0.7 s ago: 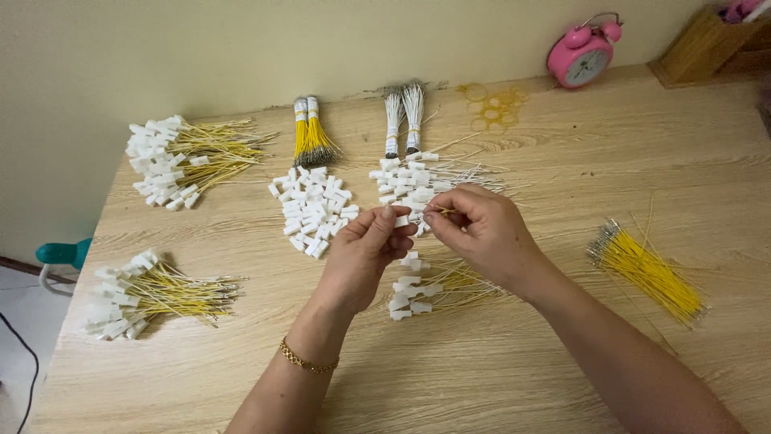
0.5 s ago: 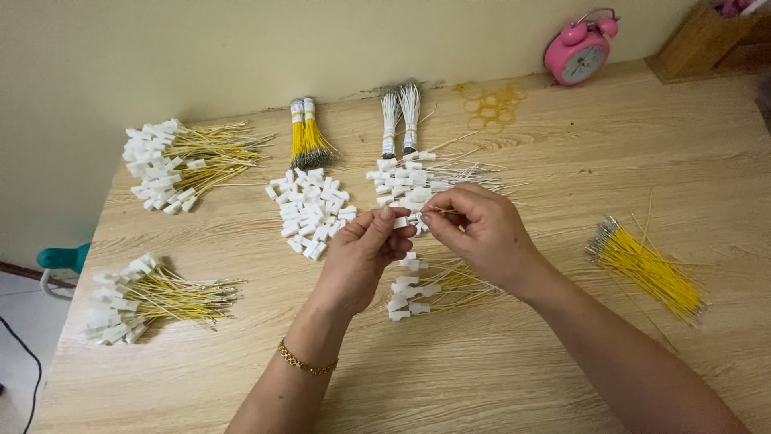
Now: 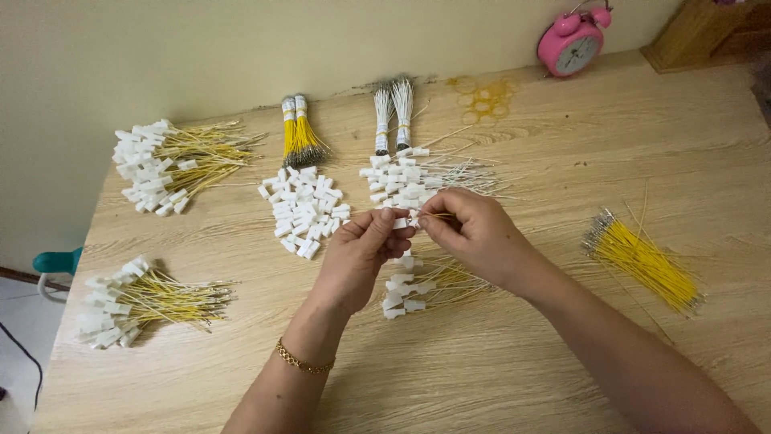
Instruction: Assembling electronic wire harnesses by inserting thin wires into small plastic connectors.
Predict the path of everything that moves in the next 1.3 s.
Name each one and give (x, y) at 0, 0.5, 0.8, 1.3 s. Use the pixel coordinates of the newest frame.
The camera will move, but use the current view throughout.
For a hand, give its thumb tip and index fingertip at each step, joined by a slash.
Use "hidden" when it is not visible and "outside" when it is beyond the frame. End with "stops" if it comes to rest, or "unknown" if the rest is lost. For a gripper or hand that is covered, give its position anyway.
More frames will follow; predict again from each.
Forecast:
thin yellow wire: (437, 216) (432, 231) hidden hidden
left hand: (386, 212)/(405, 216) (404, 223)/(415, 227) (414, 197)/(408, 185) (426, 192)/(422, 182)
right hand: (423, 221)/(425, 223) (422, 239)/(429, 238) (414, 263)/(415, 256) (468, 195)/(468, 198)

